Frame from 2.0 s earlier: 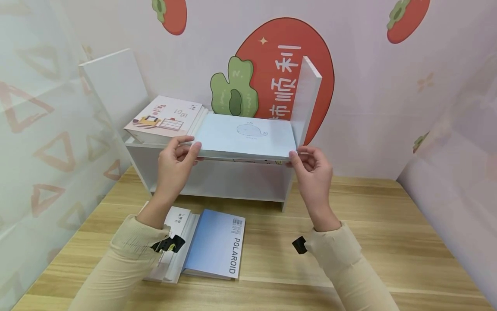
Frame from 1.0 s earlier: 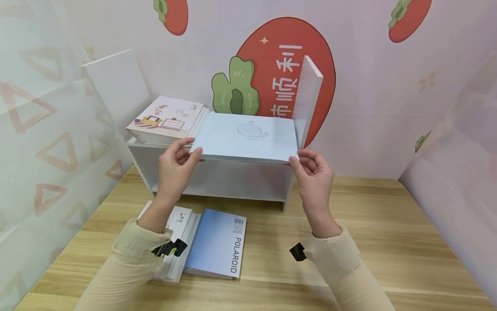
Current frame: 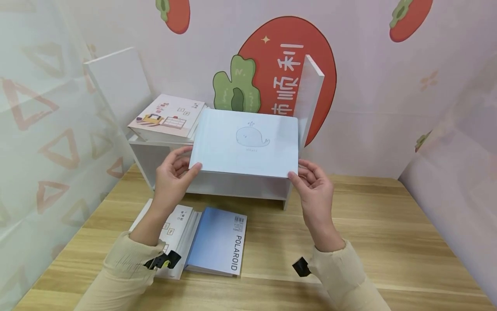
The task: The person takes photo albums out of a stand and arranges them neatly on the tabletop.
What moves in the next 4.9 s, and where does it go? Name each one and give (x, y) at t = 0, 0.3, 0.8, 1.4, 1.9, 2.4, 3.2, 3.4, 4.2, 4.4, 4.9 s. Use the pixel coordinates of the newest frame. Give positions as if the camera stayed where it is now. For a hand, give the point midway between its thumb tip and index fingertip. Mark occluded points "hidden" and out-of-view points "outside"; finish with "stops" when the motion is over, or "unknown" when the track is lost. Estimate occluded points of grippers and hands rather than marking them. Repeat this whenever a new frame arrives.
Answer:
light blue whale photo album: (245, 142) (245, 146) (245, 154) (244, 167) (246, 175) (251, 180) (268, 188) (273, 192) (282, 202) (285, 207) (290, 216)
left hand: (196, 156) (196, 160) (195, 169) (194, 181) (193, 188) (196, 190) (212, 197) (216, 200) (229, 210) (232, 213) (239, 222)
right hand: (294, 167) (293, 169) (291, 176) (292, 185) (293, 189) (300, 197) (318, 197) (322, 199) (328, 208) (329, 212) (333, 222)

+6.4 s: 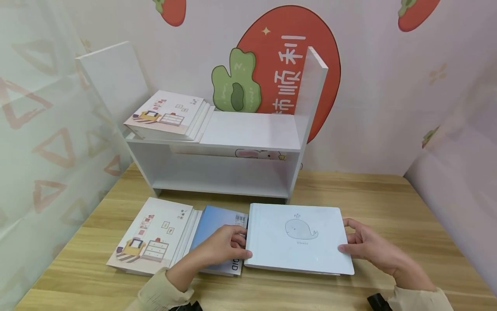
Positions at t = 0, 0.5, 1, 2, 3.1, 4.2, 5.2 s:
light blue whale photo album: (298, 238) (297, 241) (298, 243) (299, 246) (299, 247) (295, 254) (295, 254)
left hand: (249, 245) (248, 249) (250, 251) (253, 253) (254, 248) (208, 218) (137, 151)
right hand: (338, 241) (337, 243) (336, 245) (336, 252) (338, 250) (320, 216) (261, 181)

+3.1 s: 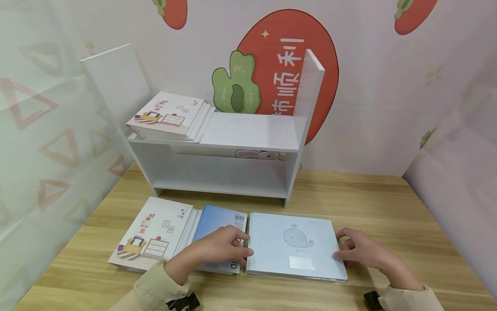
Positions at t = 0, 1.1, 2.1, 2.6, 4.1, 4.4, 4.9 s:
left hand: (253, 247) (207, 216) (139, 150) (131, 139) (135, 132) (142, 131) (142, 129)
right hand: (336, 250) (318, 215) (260, 180) (226, 157) (193, 149) (197, 145) (193, 136)

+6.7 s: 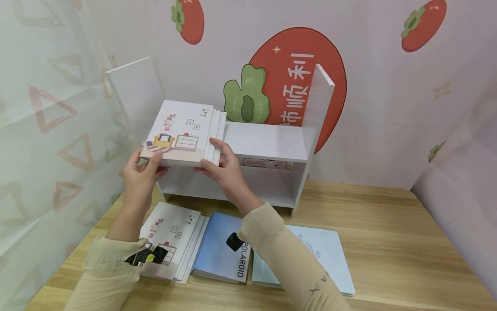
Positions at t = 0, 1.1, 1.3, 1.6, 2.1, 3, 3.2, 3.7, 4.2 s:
white photo album with living room illustration: (184, 133) (185, 140) (186, 142) (191, 144) (201, 143) (218, 152) (223, 155) (237, 161) (251, 162)
left hand: (156, 148) (155, 157) (156, 159) (160, 161) (169, 162) (186, 172) (190, 175) (203, 182) (216, 184)
right hand: (204, 149) (207, 159) (209, 161) (214, 161) (225, 160) (245, 171) (250, 174) (265, 182) (281, 186)

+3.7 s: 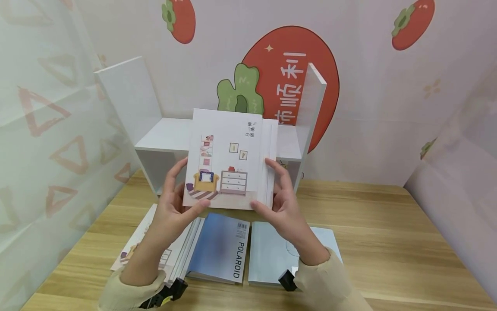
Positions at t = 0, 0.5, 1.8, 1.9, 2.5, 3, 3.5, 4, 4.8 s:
white photo album with living room illustration: (231, 161) (245, 162) (285, 169) (286, 171) (304, 180) (318, 187) (337, 192) (349, 199) (371, 214)
left hand: (196, 182) (210, 184) (243, 194) (245, 196) (261, 204) (275, 211) (294, 213) (308, 217) (333, 229)
right hand: (259, 182) (274, 185) (318, 192) (321, 193) (340, 200) (356, 207) (378, 210) (389, 215) (409, 221)

